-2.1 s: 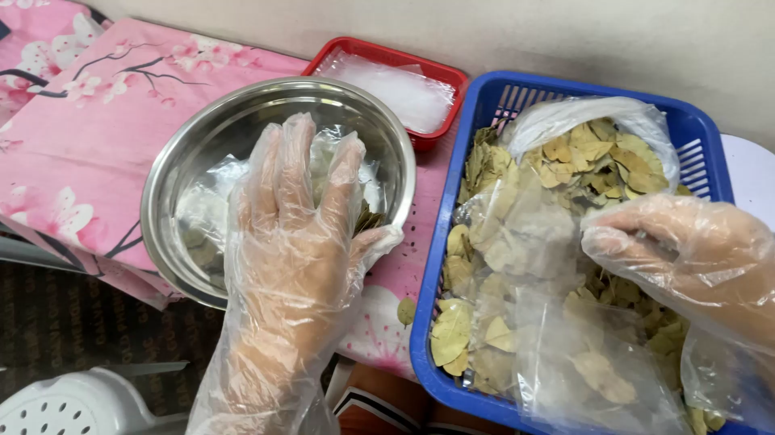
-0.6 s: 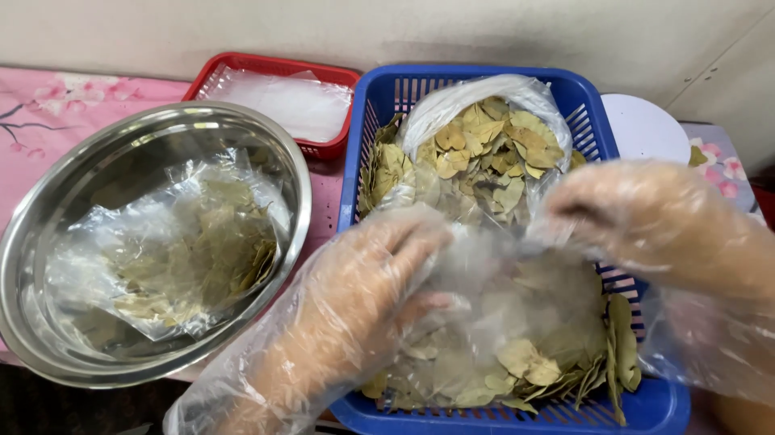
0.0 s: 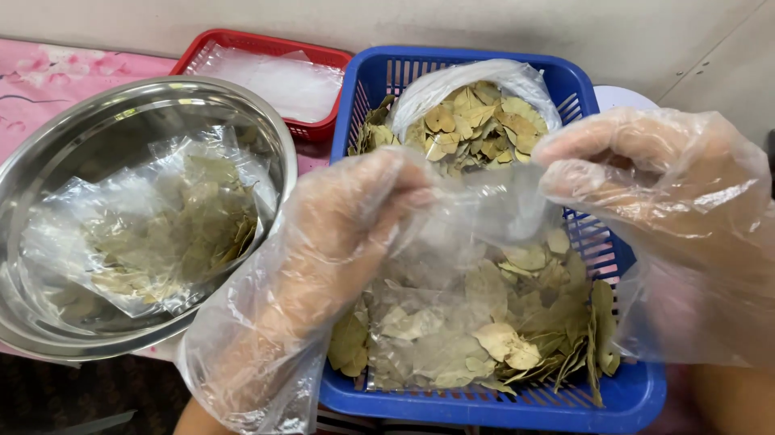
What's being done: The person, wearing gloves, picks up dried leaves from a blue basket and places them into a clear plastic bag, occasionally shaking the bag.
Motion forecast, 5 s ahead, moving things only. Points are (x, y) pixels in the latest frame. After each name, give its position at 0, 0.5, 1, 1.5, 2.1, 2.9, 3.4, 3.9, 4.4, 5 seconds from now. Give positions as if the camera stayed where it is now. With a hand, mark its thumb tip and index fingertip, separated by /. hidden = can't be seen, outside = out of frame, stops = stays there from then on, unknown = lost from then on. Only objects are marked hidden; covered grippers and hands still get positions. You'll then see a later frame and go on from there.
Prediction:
small clear plastic bag: (472, 230) (471, 225) (482, 214) (497, 240) (515, 269) (491, 265) (494, 269) (485, 262) (491, 266) (504, 264)
left hand: (436, 196)/(435, 206) (424, 217)/(426, 207) (416, 212)/(410, 214) (443, 248)/(430, 209) (499, 256)/(524, 210) (462, 231)/(477, 216) (464, 207)/(466, 216) (463, 193)/(467, 189) (446, 211)/(465, 220) (449, 220)/(463, 230)
right hand: (542, 181)/(548, 169) (536, 184)/(550, 194) (552, 154)/(557, 169) (542, 165)/(548, 188) (529, 248)/(586, 233) (518, 308)/(545, 222) (509, 229)/(524, 211) (506, 212)/(507, 175) (509, 220)/(501, 214) (524, 159)/(519, 157)

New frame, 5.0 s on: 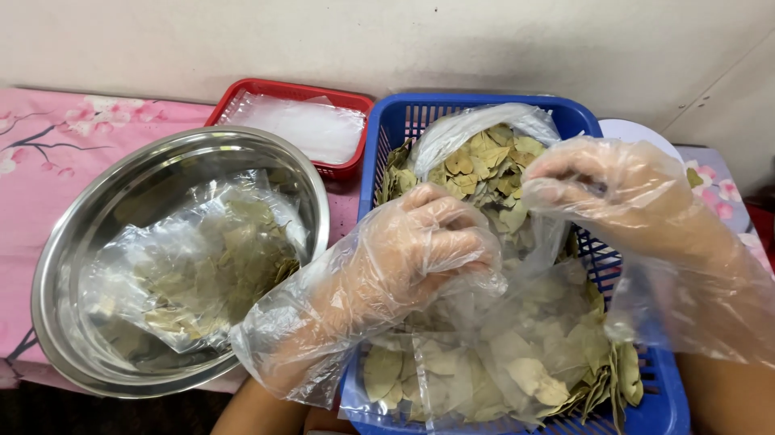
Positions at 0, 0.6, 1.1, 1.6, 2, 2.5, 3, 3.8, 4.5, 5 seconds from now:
small clear plastic bag: (521, 296) (485, 278) (467, 213) (464, 240) (473, 266) (489, 264) (497, 264) (482, 246) (474, 249) (479, 237)
bunch of dried bay leaves: hidden hidden hidden hidden hidden (527, 334) (522, 336) (593, 223) (504, 230) (476, 208)
left hand: (467, 256)/(482, 267) (440, 218)/(456, 219) (375, 178)/(408, 172) (416, 187)/(421, 186) (458, 221)/(450, 215) (460, 243)/(470, 241) (448, 237)/(467, 242) (499, 246)/(484, 213) (507, 243)/(467, 193) (464, 245)/(458, 187)
right hand: (534, 195)/(530, 193) (561, 296)/(546, 270) (534, 192)/(544, 191) (574, 401)/(553, 337) (557, 378)/(500, 291) (559, 366)/(504, 276) (570, 342)/(546, 323) (527, 203)/(528, 199) (481, 238)/(479, 217) (511, 207)/(503, 183)

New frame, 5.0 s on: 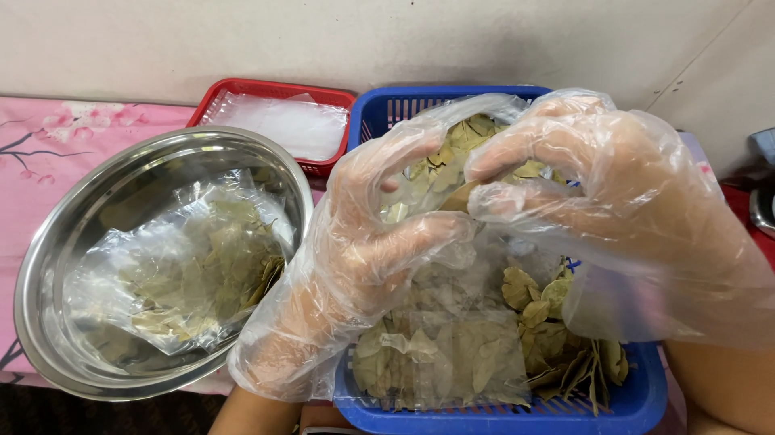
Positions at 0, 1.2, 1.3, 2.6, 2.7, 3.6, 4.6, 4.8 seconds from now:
bunch of dried bay leaves: (458, 196) (444, 184) (442, 183) (441, 202) (442, 204) hidden hidden hidden
bunch of dried bay leaves: hidden (505, 282) (515, 287) (553, 174) (508, 184) (445, 186) (439, 200) (437, 202)
left hand: (446, 233)/(437, 175) (422, 208)/(451, 218) (419, 205)/(448, 217) (456, 243)/(432, 152) (457, 249)/(434, 170) (444, 236)/(450, 173) (443, 229)/(454, 216) (444, 231)/(452, 221)
right hand: (491, 193)/(483, 171) (566, 283)/(520, 250) (564, 303)/(518, 271) (601, 175)/(576, 170) (528, 194)/(526, 164) (463, 182)/(448, 146) (554, 298)/(501, 268) (544, 298)/(511, 263)

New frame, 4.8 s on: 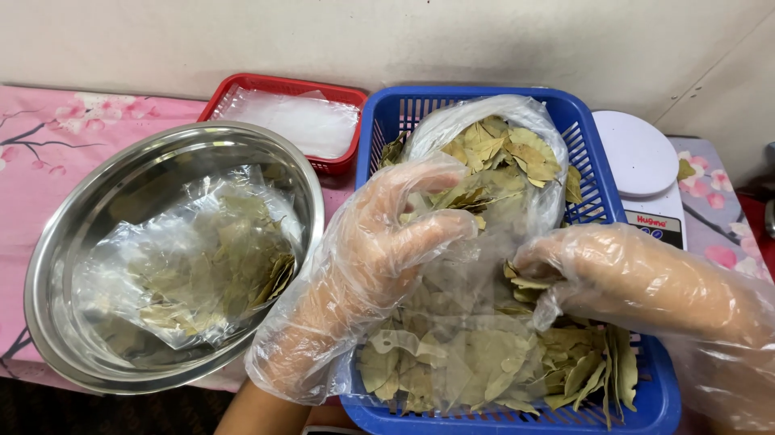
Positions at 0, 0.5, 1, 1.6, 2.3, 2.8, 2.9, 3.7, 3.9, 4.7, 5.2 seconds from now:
bunch of dried bay leaves: (528, 283) (528, 282) (541, 297) (574, 250) (503, 189) (486, 191) (476, 190) hidden hidden hidden hidden
left hand: (459, 229)/(469, 218) (458, 232)/(469, 211) (452, 226)/(467, 215) (457, 231)/(468, 216) (459, 239)/(446, 181) (445, 221)/(460, 222) (431, 211)/(454, 217) (416, 216)/(449, 217) (412, 221)/(439, 199) (441, 212)/(455, 206) (458, 241)/(445, 225)
right hand: (555, 300)/(522, 264) (545, 286)/(505, 260) (600, 290)/(580, 274) (570, 264)/(542, 252) (478, 216)/(475, 183) (498, 205)/(493, 185) (508, 221)/(503, 186) (483, 233)/(484, 196) (499, 190)/(502, 188) (499, 189)/(514, 186) (481, 212)/(497, 203)

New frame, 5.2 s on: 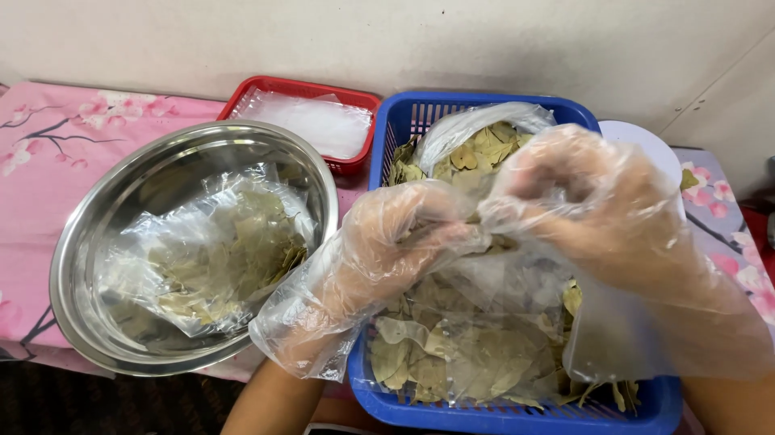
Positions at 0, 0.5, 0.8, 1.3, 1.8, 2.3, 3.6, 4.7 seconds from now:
small clear plastic bag: (478, 230) (497, 232) (482, 237) (483, 245) (491, 248) (340, 212) hidden (235, 248)
small clear plastic bag: hidden hidden hidden hidden hidden (502, 261) (502, 261) (487, 240)
left hand: (465, 238)/(453, 222) (466, 237)/(461, 240) (449, 221)/(457, 229) (464, 234)/(454, 245) (476, 257)/(493, 231) (329, 242)/(347, 215) (383, 237)/(305, 176) (449, 229)/(427, 243)
right hand: (487, 209)/(503, 202) (532, 208)/(524, 201) (530, 231)/(494, 194) (508, 229)/(507, 241) (530, 235)/(525, 237) (515, 228)/(520, 220) (513, 273)/(489, 184) (540, 189)/(550, 162)

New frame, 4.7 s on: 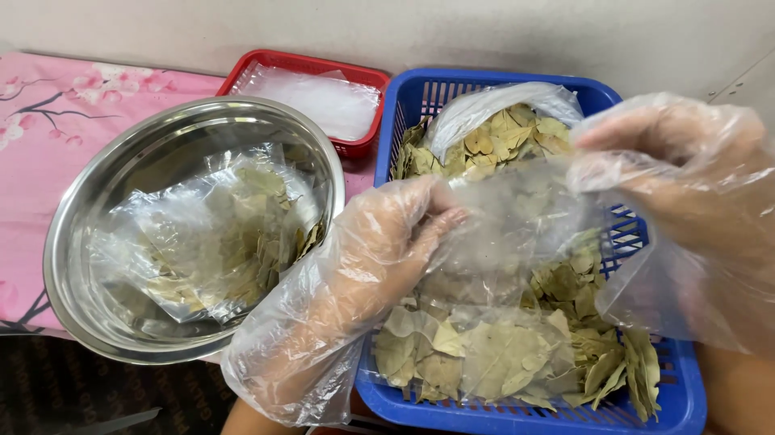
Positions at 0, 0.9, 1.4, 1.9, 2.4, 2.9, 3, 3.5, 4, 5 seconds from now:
small clear plastic bag: (509, 230) (513, 213) (507, 224) (523, 246) (522, 260) (521, 259) (520, 260) (527, 264) (522, 275) (521, 267)
left hand: (467, 216)/(442, 231) (448, 182)/(447, 192) (436, 213)/(472, 209) (498, 227)/(498, 200) (499, 224)/(499, 217) (500, 226)/(498, 210) (497, 226)/(502, 216) (461, 250)/(513, 235) (488, 229)/(495, 234) (451, 261)/(498, 241)
right hand: (568, 176)/(580, 146) (625, 182)/(609, 184) (559, 188)/(588, 93) (587, 187)/(575, 199) (538, 230)/(557, 241) (568, 191)/(670, 207) (570, 206)/(637, 212) (563, 264)/(576, 226) (533, 255)/(531, 238) (503, 174)/(474, 131)

